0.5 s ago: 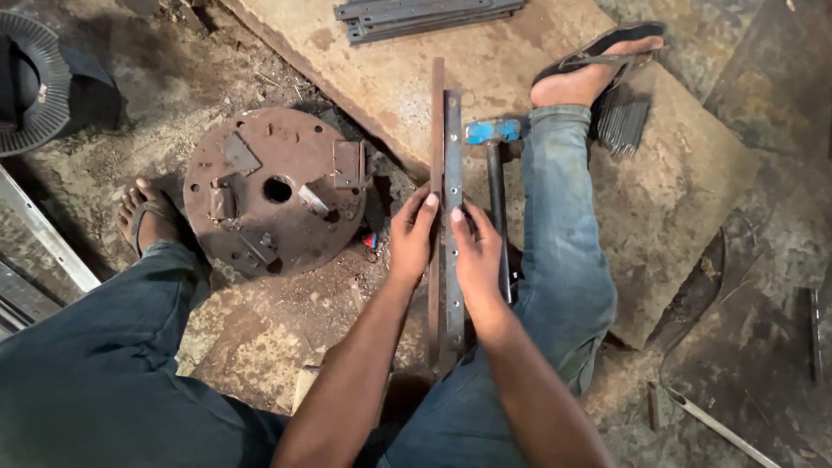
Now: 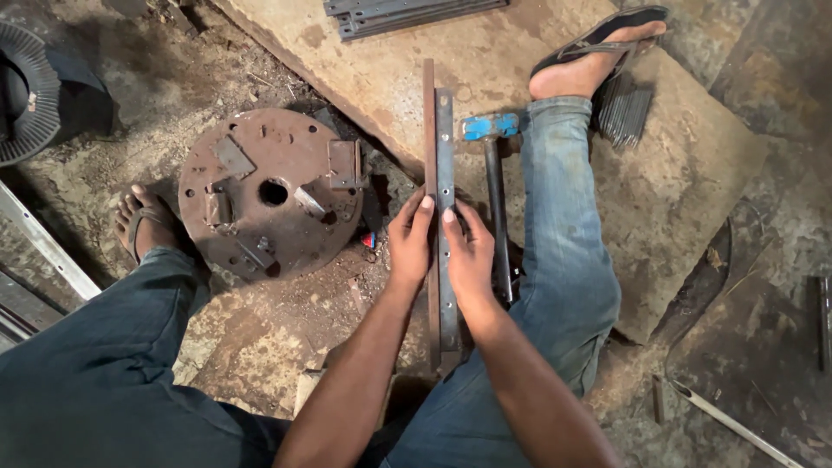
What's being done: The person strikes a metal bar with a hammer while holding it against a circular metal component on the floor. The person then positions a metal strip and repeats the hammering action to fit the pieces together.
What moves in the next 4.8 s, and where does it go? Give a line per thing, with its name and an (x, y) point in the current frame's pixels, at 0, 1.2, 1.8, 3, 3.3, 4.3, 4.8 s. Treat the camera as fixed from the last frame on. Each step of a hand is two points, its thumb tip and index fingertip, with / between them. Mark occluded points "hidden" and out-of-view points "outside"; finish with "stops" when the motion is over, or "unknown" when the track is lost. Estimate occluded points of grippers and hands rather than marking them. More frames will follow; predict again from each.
grey metal strip with holes: (446, 218) (445, 211) (445, 211) (445, 215) (449, 216) (295, 241) (270, 234)
long rusty metal bar: (432, 214) (434, 213) (431, 212) (433, 214) (437, 218) (428, 273) (428, 273)
left hand: (427, 203)/(427, 186) (419, 204)/(430, 191) (422, 201)/(427, 187) (423, 202)/(426, 186) (428, 205)/(431, 190) (282, 266)/(282, 272) (231, 287)/(223, 285)
right hand: (447, 214)/(446, 200) (445, 207)/(445, 195) (447, 209)/(444, 198) (445, 215)/(452, 192) (449, 213)/(453, 193) (318, 228)/(310, 220) (272, 225)/(266, 210)

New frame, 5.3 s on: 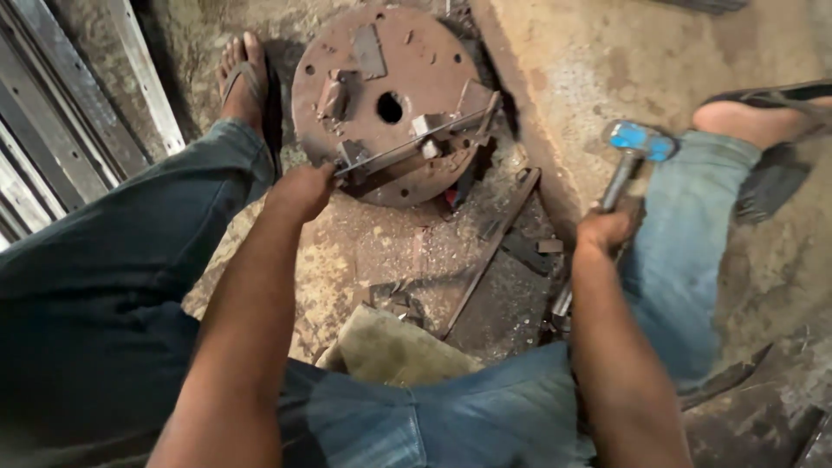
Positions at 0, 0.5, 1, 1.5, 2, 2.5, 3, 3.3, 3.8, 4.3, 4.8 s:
grey metal strip with holes: (406, 147) (307, 191) (369, 177) (433, 163) (491, 168) (453, 169) (435, 176) (451, 167) (457, 161) (417, 174) (462, 159)
blue-headed hammer: (615, 192) (536, 197) (701, 287) (678, 264) (694, 268) (645, 212) (514, 213) (458, 230) (465, 226) (472, 207) (461, 217)
left hand: (334, 179)/(329, 173) (337, 220)/(338, 208) unknown
right hand: (587, 196)/(632, 197) (535, 189)/(582, 182) outside (757, 326)/(781, 316) (638, 280)/(680, 297) (600, 239)/(620, 248) (511, 273)/(514, 281) (473, 286)/(486, 290) (484, 288)/(496, 287) (483, 271)/(492, 278) (476, 275)/(488, 285)

